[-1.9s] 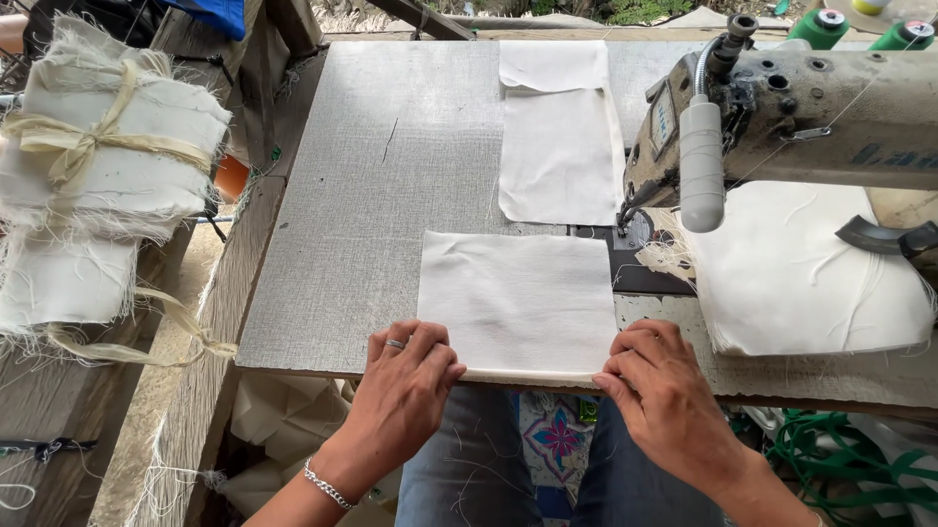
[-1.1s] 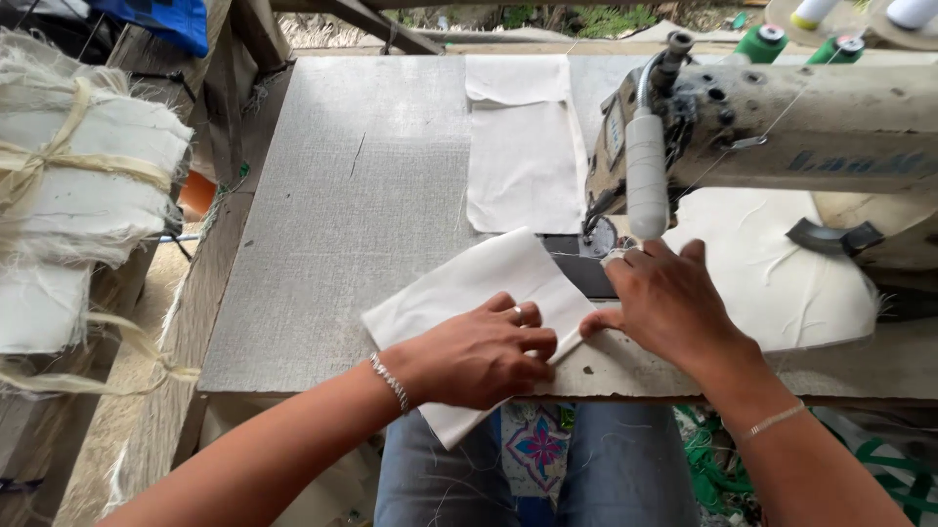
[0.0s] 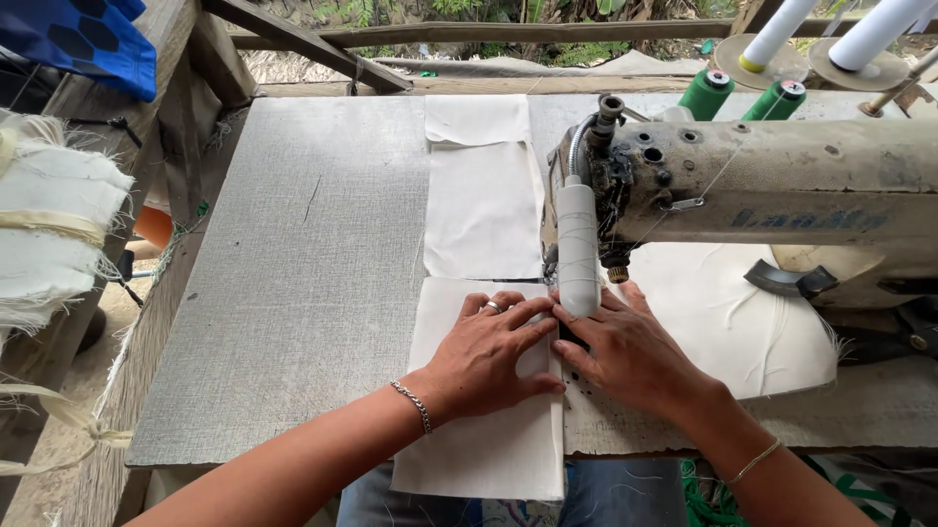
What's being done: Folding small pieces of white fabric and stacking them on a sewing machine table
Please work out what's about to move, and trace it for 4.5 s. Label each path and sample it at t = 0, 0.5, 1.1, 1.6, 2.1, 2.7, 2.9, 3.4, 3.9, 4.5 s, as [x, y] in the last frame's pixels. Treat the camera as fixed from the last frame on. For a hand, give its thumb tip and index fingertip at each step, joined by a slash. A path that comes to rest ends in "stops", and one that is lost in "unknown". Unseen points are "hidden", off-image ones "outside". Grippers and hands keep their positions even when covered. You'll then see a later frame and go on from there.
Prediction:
white fabric piece: [482, 386] [485, 377] [482, 361] [483, 359] [484, 350] [471, 239] [470, 220] stops
white fabric piece: [730, 316] [730, 316] [730, 316] [730, 316] [730, 316] [730, 316] [729, 327] [714, 333] [718, 333] [467, 407]
left hand: [564, 390]/[558, 322] [564, 373]/[553, 324] [541, 444]/[561, 426] [525, 488]/[552, 463] [531, 476]/[551, 444] [525, 333]/[539, 313] [527, 306]/[539, 287] [523, 335]/[532, 316] [611, 451]/[663, 415] [341, 392]/[379, 382]
right hand: [551, 342]/[552, 307] [566, 345]/[574, 341] [554, 461]/[563, 456] [559, 474]/[562, 457] [562, 471]/[555, 444] [553, 359]/[564, 322] [639, 355]/[650, 344] [693, 379]/[695, 383] [661, 439]/[670, 460] [544, 519]/[552, 425]

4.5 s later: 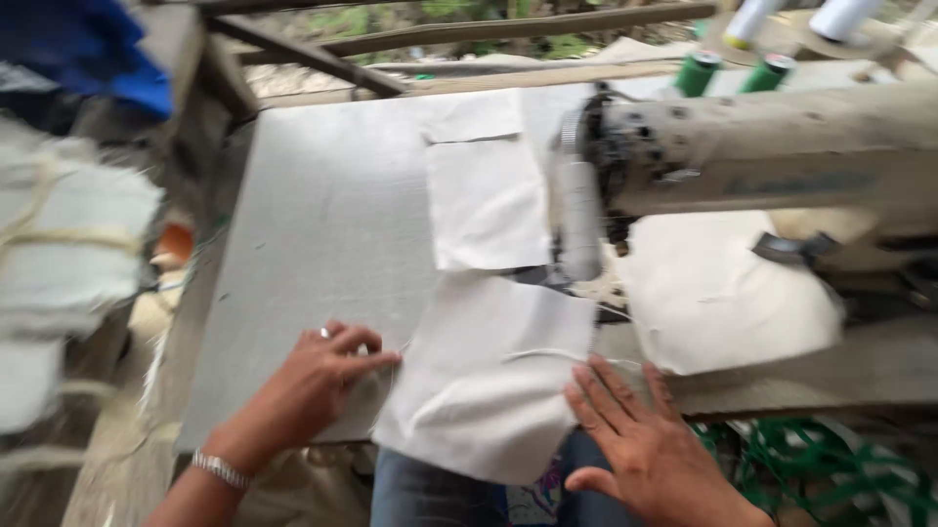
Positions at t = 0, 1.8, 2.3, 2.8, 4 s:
white fabric piece: [488, 378] hidden [425, 314] [466, 333] [469, 337]

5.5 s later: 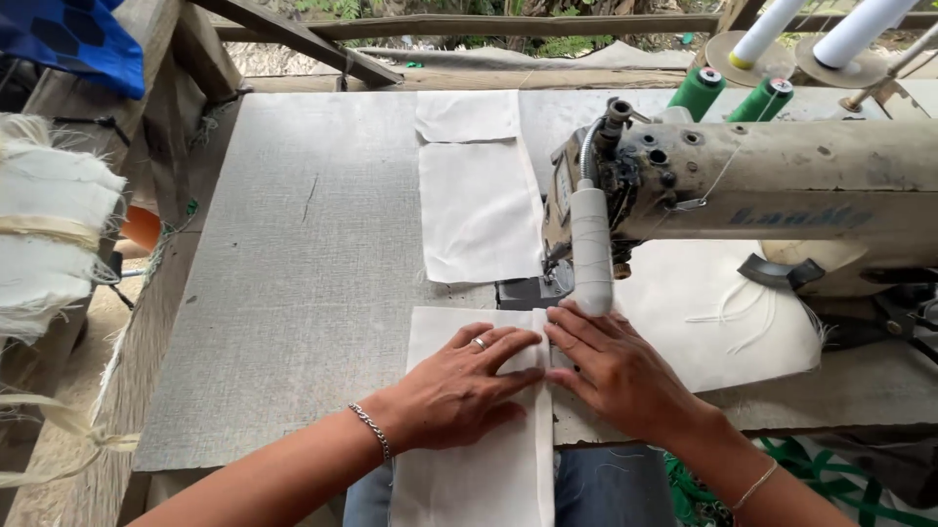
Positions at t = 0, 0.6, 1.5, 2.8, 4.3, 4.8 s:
white fabric piece: [476, 417] [503, 386] [508, 367] [506, 371] [491, 215] [485, 219]
left hand: [523, 410]/[540, 371] [548, 373]/[564, 321] [558, 438]/[570, 415] [548, 492]/[569, 445] [533, 310]/[532, 294] [681, 392]/[659, 387]
right hand: [552, 374]/[548, 324] [555, 338]/[569, 311] [589, 467]/[581, 434] [573, 484]/[575, 454] [670, 377]/[677, 372] [793, 304]/[772, 260]

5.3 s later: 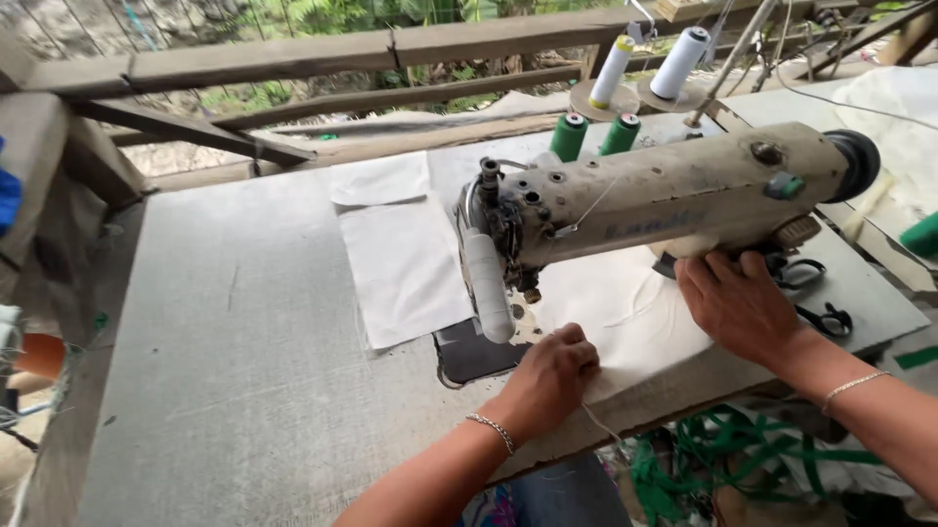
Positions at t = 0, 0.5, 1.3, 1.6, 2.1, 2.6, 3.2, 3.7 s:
white fabric piece: [623, 322] [606, 323] [433, 415] [441, 438] [449, 407] [447, 401] stops
left hand: [596, 365]/[587, 377] [586, 375]/[559, 386] [430, 521]/[448, 483] outside outside/[468, 501] [378, 496]/[391, 485] [437, 490]/[456, 481] [414, 481]/[437, 460]
right hand: [689, 273]/[684, 266] [689, 302]/[682, 288] [496, 505]/[471, 443] [502, 475]/[480, 423] [509, 476]/[492, 449] [522, 452]/[503, 425] [533, 465]/[523, 445] [535, 442]/[526, 429]

